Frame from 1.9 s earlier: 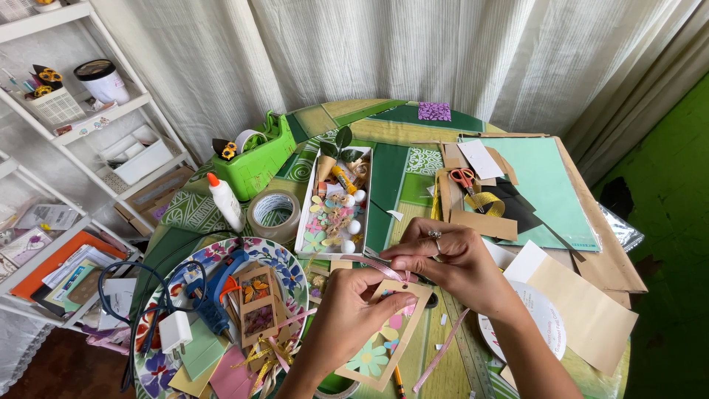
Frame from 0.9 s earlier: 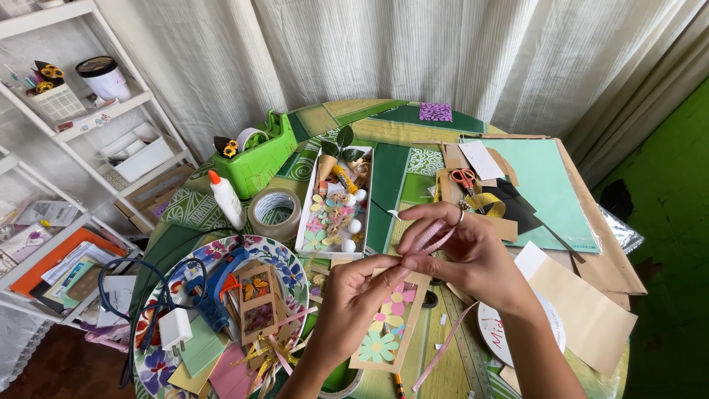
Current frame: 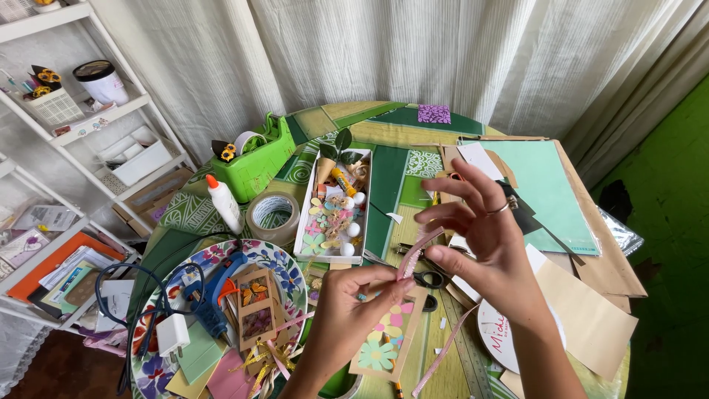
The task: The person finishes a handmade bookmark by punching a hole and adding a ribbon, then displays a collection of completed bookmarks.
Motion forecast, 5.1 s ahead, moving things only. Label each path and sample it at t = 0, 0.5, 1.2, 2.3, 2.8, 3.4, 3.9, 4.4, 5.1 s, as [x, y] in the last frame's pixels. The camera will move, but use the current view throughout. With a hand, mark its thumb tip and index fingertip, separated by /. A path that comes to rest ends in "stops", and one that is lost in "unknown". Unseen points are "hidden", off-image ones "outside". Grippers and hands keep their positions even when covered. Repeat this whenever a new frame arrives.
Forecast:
pastel paper-flower bookmark with pink ribbon: [388, 330] [387, 325] [404, 325] [392, 344] [380, 279] [390, 285] [379, 280] [366, 263] [360, 267]
left hand: [413, 286]/[418, 283] [400, 273]/[405, 270] [418, 297]/[419, 282] [419, 292]/[411, 318] [351, 245]/[355, 231] [356, 249]/[357, 258] [372, 253]/[355, 287] [339, 239]/[321, 278] [327, 241]/[328, 246]
right hand: [430, 253]/[445, 184] [400, 283]/[384, 268] [399, 269]/[398, 267] [409, 256]/[401, 246] [378, 287]/[381, 286] [390, 290]/[441, 276] [379, 298]/[411, 292] [392, 301]/[412, 299] [405, 279]/[407, 282]

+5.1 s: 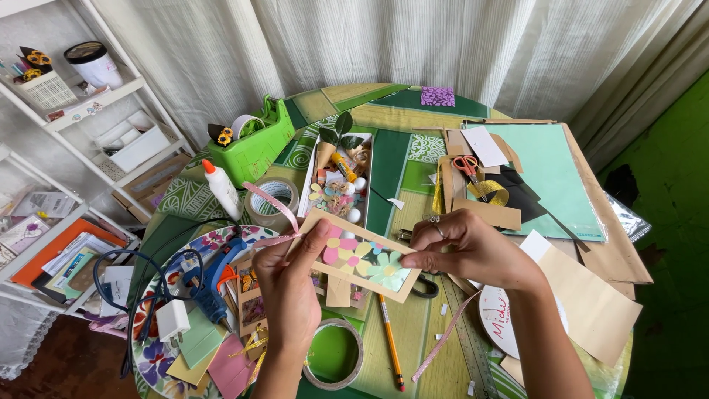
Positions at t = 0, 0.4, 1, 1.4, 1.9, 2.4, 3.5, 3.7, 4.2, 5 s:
pastel paper-flower bookmark with pink ribbon: [358, 255] [352, 207] [372, 270] [311, 251] [378, 236] [391, 227] [406, 326] [403, 304] [406, 288] [397, 302]
kraft bookmark with yellow butterfly: [251, 295] [251, 295] [251, 295] [253, 297] [254, 298] [267, 314] [368, 339] [360, 311] [361, 302] [366, 300]
kraft bookmark with purple and orange flowers: hidden hidden hidden hidden hidden hidden [402, 380] [414, 363] [380, 338] [365, 328]
left hand: [324, 228]/[325, 234] [359, 234]/[359, 215] [376, 286]/[376, 275] [305, 272]/[297, 248] [245, 281]/[285, 263] [242, 292]/[264, 290] [363, 293]/[383, 288] [379, 303]/[376, 289] [383, 303]/[381, 291] [374, 298]/[367, 314]
right hand: [405, 267]/[407, 271] [397, 238]/[395, 243] [384, 236]/[377, 204] [398, 231]/[408, 173] [401, 237]/[387, 220] [419, 230]/[411, 209] [390, 304]/[376, 309] [376, 285]/[358, 255] [411, 283]/[410, 288] [399, 300]/[401, 294]

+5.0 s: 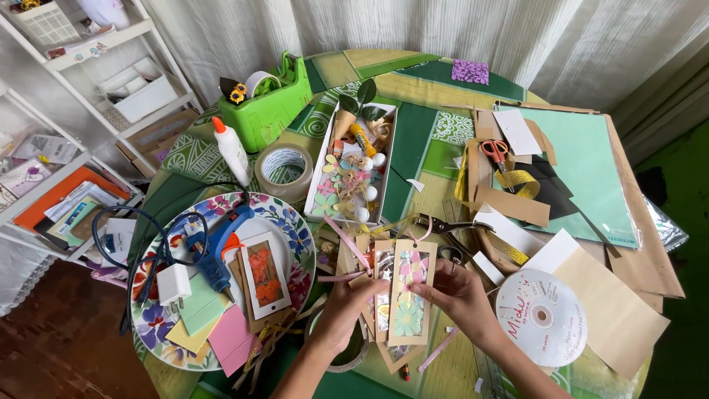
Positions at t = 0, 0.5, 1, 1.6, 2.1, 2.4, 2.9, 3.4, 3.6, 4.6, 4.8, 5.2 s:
pastel paper-flower bookmark with pink ribbon: [411, 293] [416, 290] [420, 304] [410, 281] [467, 238] [414, 275] [415, 278] [404, 286] [405, 286] [414, 283] [426, 272] [454, 249]
kraft bookmark with yellow butterfly: [383, 290] [389, 291] [394, 296] [375, 283] [381, 281] [380, 281] [382, 278] [380, 280] [380, 280] [390, 286] [401, 279] [430, 246]
kraft bookmark with purple and orange flowers: [374, 316] [376, 305] [381, 314] [355, 291] [362, 303] [370, 310] [371, 308] [374, 310] [374, 309] [380, 292] [391, 287] [422, 276]
kraft bookmark with three orange flower cutouts: [362, 266] [370, 265] [376, 276] [350, 266] [349, 264] [360, 264] [360, 264] [364, 269] [364, 269] [370, 263] [374, 274] [374, 275]
left hand: [387, 285]/[378, 301] [397, 294]/[399, 286] [410, 309]/[409, 293] [383, 288]/[384, 279] [381, 286]/[381, 274] [376, 282]/[387, 277] [380, 281]/[386, 272] [393, 296]/[385, 291] [394, 294]/[388, 271] [388, 295]/[382, 282] [390, 290]/[385, 277] [384, 280]/[381, 265]
right hand: [414, 290]/[416, 284] [418, 286]/[414, 280] [453, 268]/[465, 236] [422, 284]/[414, 283] [472, 252]/[471, 251] [429, 280]/[421, 272] [429, 286]/[425, 281] [418, 290]/[414, 272] [417, 290]/[413, 274] [418, 294]/[415, 284] [430, 284]/[430, 275] [454, 263]/[453, 252]

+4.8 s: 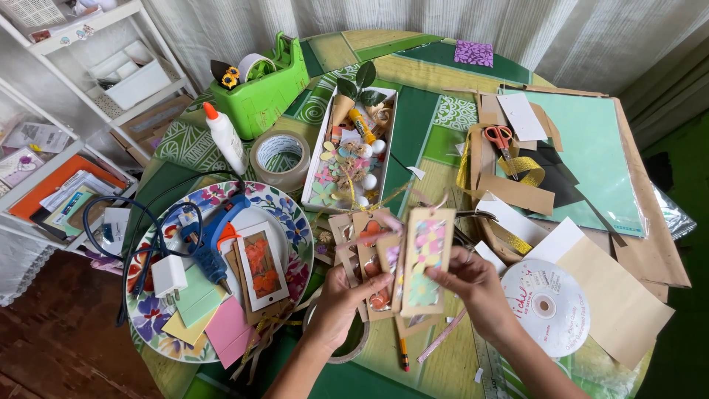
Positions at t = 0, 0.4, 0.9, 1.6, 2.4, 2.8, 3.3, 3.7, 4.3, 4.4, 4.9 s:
pastel paper-flower bookmark with pink ribbon: [427, 262] [456, 238] [410, 279] [418, 274] [419, 272] [447, 247] [424, 267] [462, 245] [452, 255] [434, 266] [452, 250]
kraft bookmark with yellow butterfly: [401, 269] [431, 235] [386, 282] [394, 278] [396, 276] [426, 243] [400, 265] [446, 234] [436, 242] [413, 249] [430, 234]
kraft bookmark with purple and orange flowers: [391, 277] [422, 266] [379, 288] [383, 292] [383, 279] [417, 259] [396, 279] [435, 247] [425, 255] [402, 264] [422, 267]
kraft bookmark with three orange flower cutouts: [373, 264] [373, 266] [348, 259] [345, 260] [356, 262] [387, 268] [386, 262] [432, 228] [425, 231] [402, 238] [392, 275]
kraft bookmark with dark pressed petals: [348, 257] [347, 255] [321, 250] [317, 251] [332, 251] [361, 268] [371, 273] [382, 273] [385, 277] [381, 280] [366, 272]
left hand: [389, 280]/[384, 267] [383, 271]/[381, 255] [377, 268]/[368, 249] [372, 269]/[363, 243] [368, 264]/[371, 253] [391, 281]/[397, 268] [389, 293]/[391, 291] [391, 280]/[396, 284] [367, 263]/[371, 257] [367, 262]/[373, 254] [376, 267]/[389, 261]
right hand: [431, 274]/[430, 265] [456, 252]/[455, 241] [411, 290]/[409, 279] [418, 284]/[444, 285] [420, 281]/[427, 275] [446, 259]/[445, 243] [423, 278]/[437, 279] [457, 255]/[457, 243] [450, 265]/[444, 253] [434, 275]/[430, 265] [453, 261]/[453, 252]

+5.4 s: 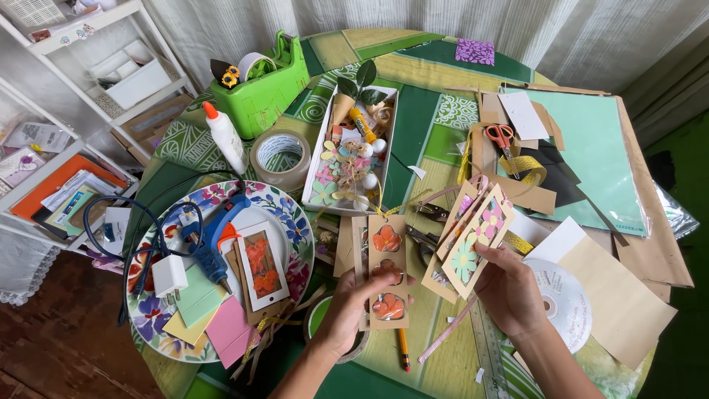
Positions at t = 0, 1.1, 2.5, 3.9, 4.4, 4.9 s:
pastel paper-flower bookmark with pink ribbon: [477, 242] [442, 259] [470, 240] stops
kraft bookmark with yellow butterfly: [460, 228] [412, 254] [445, 240] stops
kraft bookmark with purple and orange flowers: [445, 253] [395, 271] [386, 271] [379, 271] [381, 271] [386, 266]
kraft bookmark with three orange flower cutouts: [387, 272] [383, 277] [358, 252] [348, 251] [347, 251] [359, 246]
kraft bookmark with dark pressed petals: [361, 266] [372, 279] [343, 250] [336, 248] [335, 249] [342, 245]
left hand: [389, 274]/[398, 279] [388, 277]/[400, 270] [379, 264]/[394, 255] [363, 267]/[394, 259] [354, 261]/[391, 248] [377, 271]/[380, 268]
right hand: [475, 248]/[476, 248] [440, 270]/[434, 257] [468, 247]/[477, 252] [469, 248]/[479, 253] [470, 248]/[483, 256] [468, 248]/[478, 251]

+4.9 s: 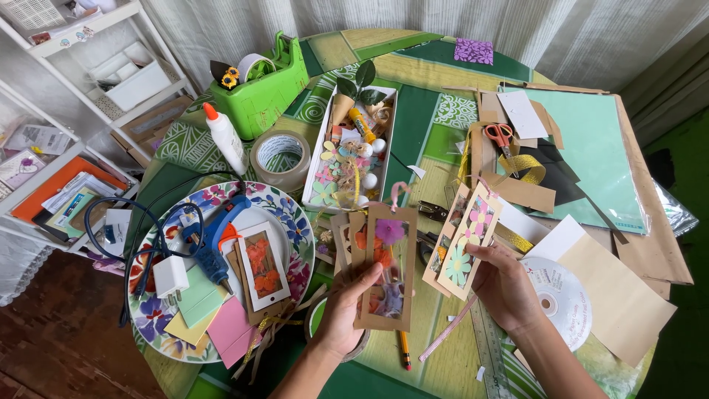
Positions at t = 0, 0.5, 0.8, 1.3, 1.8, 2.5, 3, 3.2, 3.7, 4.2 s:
pastel paper-flower bookmark with pink ribbon: [470, 241] [469, 242] [469, 242] [459, 247] [461, 252] stops
kraft bookmark with yellow butterfly: [445, 239] [446, 240] [446, 240] [433, 245] [431, 260] [428, 266] stops
kraft bookmark with purple and orange flowers: [387, 266] [330, 269] [295, 285] [286, 309] stops
kraft bookmark with three orange flower cutouts: [359, 246] [341, 271] [332, 285] [380, 275] [388, 269] [387, 270] [392, 271] [396, 269] [394, 265] [390, 266]
kraft bookmark with dark pressed petals: [342, 246] [347, 252] [350, 255] [355, 261] [357, 265] [358, 270] [361, 274] [366, 272] [363, 271] [359, 270]
left hand: [377, 272]/[381, 268] [331, 276]/[345, 287] [324, 274]/[339, 308] [367, 253]/[399, 266] [382, 268]/[392, 266] [348, 251]/[353, 243] [380, 274]/[390, 273] [391, 275]/[383, 297] [383, 271]/[391, 271] [376, 270]/[378, 262]
right hand: [468, 248]/[479, 251] [468, 249]/[479, 251] [468, 249]/[476, 247] [457, 255]/[468, 263] [459, 259]/[456, 260] [456, 261]/[454, 262] [453, 264]/[449, 263] [452, 265]/[448, 262] [458, 263]/[455, 262] [456, 263]/[450, 262]

